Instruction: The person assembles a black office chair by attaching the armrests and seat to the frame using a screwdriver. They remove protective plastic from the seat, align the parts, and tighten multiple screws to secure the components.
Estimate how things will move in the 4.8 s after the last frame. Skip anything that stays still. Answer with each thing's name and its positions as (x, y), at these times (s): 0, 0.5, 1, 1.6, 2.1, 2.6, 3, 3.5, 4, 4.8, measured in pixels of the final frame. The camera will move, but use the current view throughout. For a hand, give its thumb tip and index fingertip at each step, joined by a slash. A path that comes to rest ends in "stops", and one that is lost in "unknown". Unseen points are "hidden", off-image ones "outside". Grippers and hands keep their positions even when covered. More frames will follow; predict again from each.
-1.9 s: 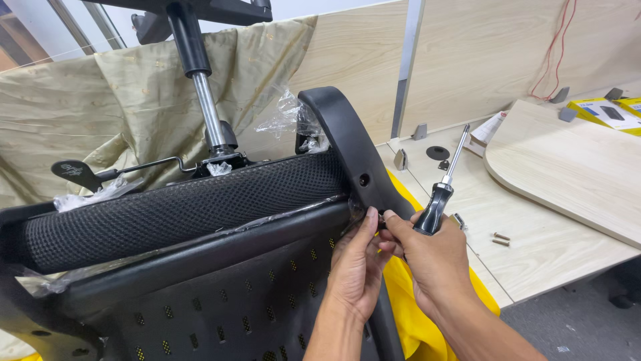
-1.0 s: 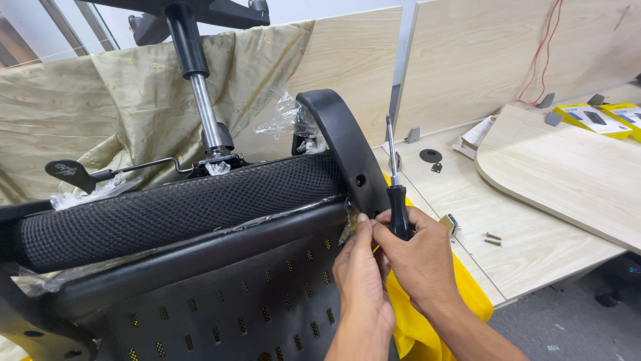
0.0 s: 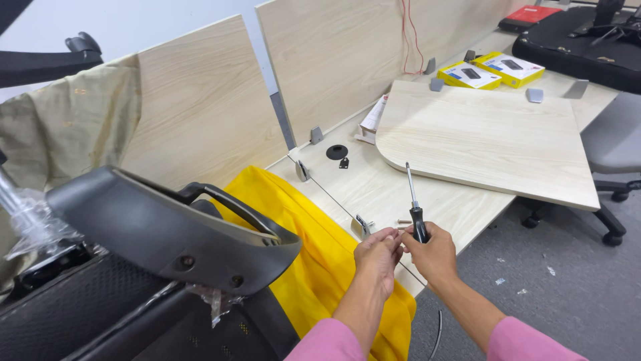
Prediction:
black-handled screwdriver: (416, 210) (418, 202) (408, 214) (321, 254) (332, 247) (335, 240) (333, 236) (333, 240) (325, 235) (231, 191)
black plastic loop armrest: (160, 229) (160, 229) (160, 229) (169, 212) (176, 202) (178, 189) (177, 183) (173, 191) (166, 196) (152, 182)
small metal screw: (400, 232) (408, 219) (402, 226) stops
left hand: (393, 235)/(395, 228) (395, 229)/(398, 225) (348, 232)/(356, 235) (192, 286)/(171, 273) (218, 264)/(233, 246) (185, 260)/(211, 228) (201, 245)/(190, 212) (204, 232)/(200, 216) (175, 239)/(198, 225) (159, 239)/(177, 228)
right hand: (403, 233)/(408, 232) (409, 222)/(416, 224) (384, 230)/(391, 239) (289, 248)/(280, 256) (293, 239)/(287, 251) (295, 233)/(289, 240) (292, 230)/(287, 238) (286, 246)/(286, 254) (270, 257)/(294, 265) (186, 236)/(209, 232)

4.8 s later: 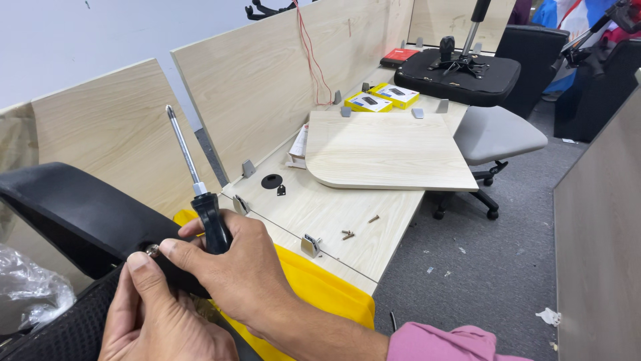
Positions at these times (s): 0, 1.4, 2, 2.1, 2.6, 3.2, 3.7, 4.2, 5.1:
black-handled screwdriver: (204, 201) (196, 202) (198, 204) (205, 202) (223, 215) (280, 216) (365, 217) (368, 220) (328, 258)
black plastic loop armrest: (100, 216) (118, 208) (117, 212) (120, 206) (97, 229) (151, 215) stops
small metal screw: (152, 251) hidden (152, 244) (159, 239) (178, 245) (248, 242) (349, 236) (362, 231) (357, 242)
left hand: (132, 259)/(149, 247) (139, 252)/(164, 243) (145, 250)/(163, 244) (150, 248)/(163, 242) (126, 262)/(112, 295) (247, 250)/(241, 237) (346, 239)/(345, 230) (362, 237)/(360, 233) (315, 265)/(323, 265)
right hand: (166, 247)/(183, 245) (152, 241)/(164, 255) (159, 241)/(167, 254) (166, 234)/(173, 248) (187, 238)/(195, 246) (253, 236)/(254, 248) (350, 235)/(351, 239) (366, 237)/(368, 236) (321, 276)/(321, 288)

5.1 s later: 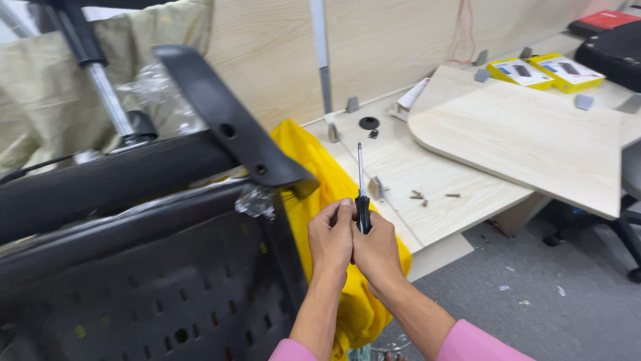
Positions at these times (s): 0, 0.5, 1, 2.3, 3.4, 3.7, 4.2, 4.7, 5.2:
black-handled screwdriver: (362, 202) (101, 320) outside outside outside hidden hidden hidden outside
left hand: (348, 203)/(357, 208) (82, 320)/(110, 309) outside outside outside outside outside outside outside
right hand: (348, 214)/(345, 225) outside/(81, 360) outside outside outside outside outside outside outside

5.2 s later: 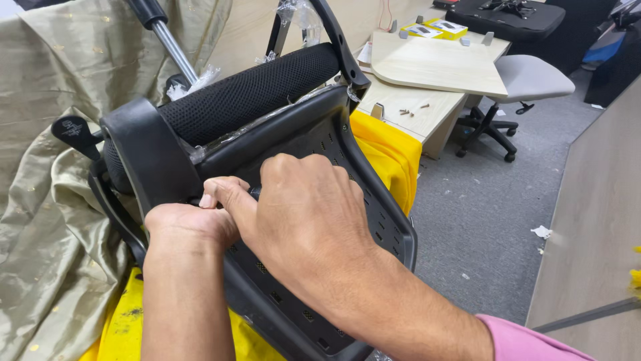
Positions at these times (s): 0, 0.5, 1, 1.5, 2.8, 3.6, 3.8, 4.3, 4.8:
black-handled screwdriver: (252, 193) (227, 191) (197, 188) (205, 200) (222, 193) (230, 189) (220, 193) (209, 198) (202, 202)
left hand: (179, 148)/(212, 153) (158, 183)/(200, 193) (128, 206)/(131, 243) (165, 169)/(172, 203) (212, 198)/(178, 176) (205, 187)/(190, 180) (205, 180)/(236, 193) (215, 169)/(232, 172) (211, 169)/(224, 173)
right hand: (219, 192)/(274, 204) (188, 204)/(216, 177) (183, 183)/(231, 178) (222, 200)/(251, 220) (235, 204)/(262, 183) (234, 189)/(258, 199) (243, 212)/(246, 184) (218, 187)/(256, 212) (221, 201)/(275, 228)

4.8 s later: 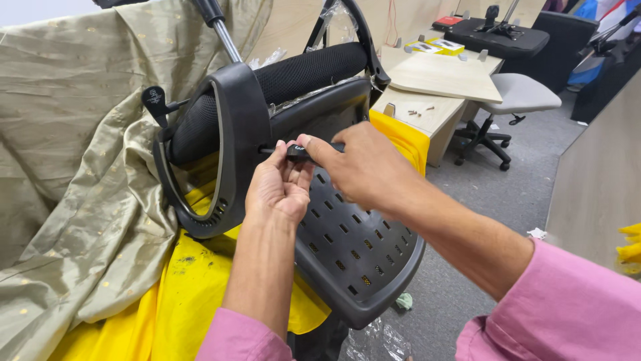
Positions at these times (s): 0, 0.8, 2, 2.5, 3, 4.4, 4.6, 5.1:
black-handled screwdriver: (293, 151) (297, 155) (306, 159) (308, 153) (302, 153) (307, 157) stops
right hand: (310, 149)/(342, 176) (307, 177)/(296, 144) (326, 153)/(339, 168) (307, 154)/(325, 130) (306, 170)/(317, 149) (323, 172)/(317, 136) (315, 152)/(330, 151) (318, 166)/(332, 170)

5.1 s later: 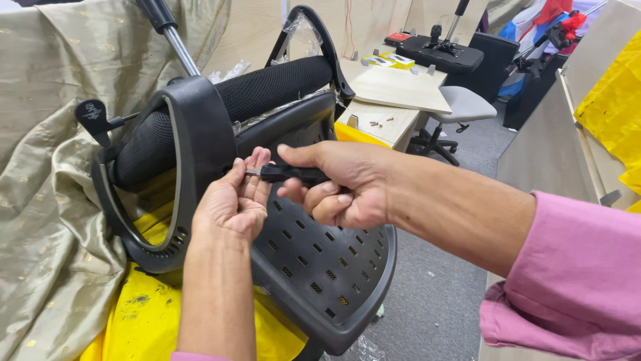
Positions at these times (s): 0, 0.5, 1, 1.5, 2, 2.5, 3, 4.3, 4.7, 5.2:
black-handled screwdriver: (267, 172) (267, 168) (264, 160) (267, 170) (270, 168) (273, 170) (262, 166) (263, 161) (265, 153) (255, 161)
left hand: (237, 157)/(251, 154) (235, 155)/(248, 153) (231, 150)/(245, 149) (237, 156)/(252, 154) (238, 156)/(251, 157) (241, 156)/(257, 157) (235, 153)/(254, 154) (237, 150)/(249, 151) (244, 144)/(254, 147) (242, 123)/(248, 132)
right hand: (278, 182)/(294, 184) (277, 177)/(294, 173) (277, 145)/(291, 160) (279, 184)/(281, 161) (278, 177)/(283, 157) (294, 186)/(297, 163) (273, 177)/(278, 152) (287, 154)/(317, 154) (291, 172)/(278, 127) (294, 190)/(275, 150)

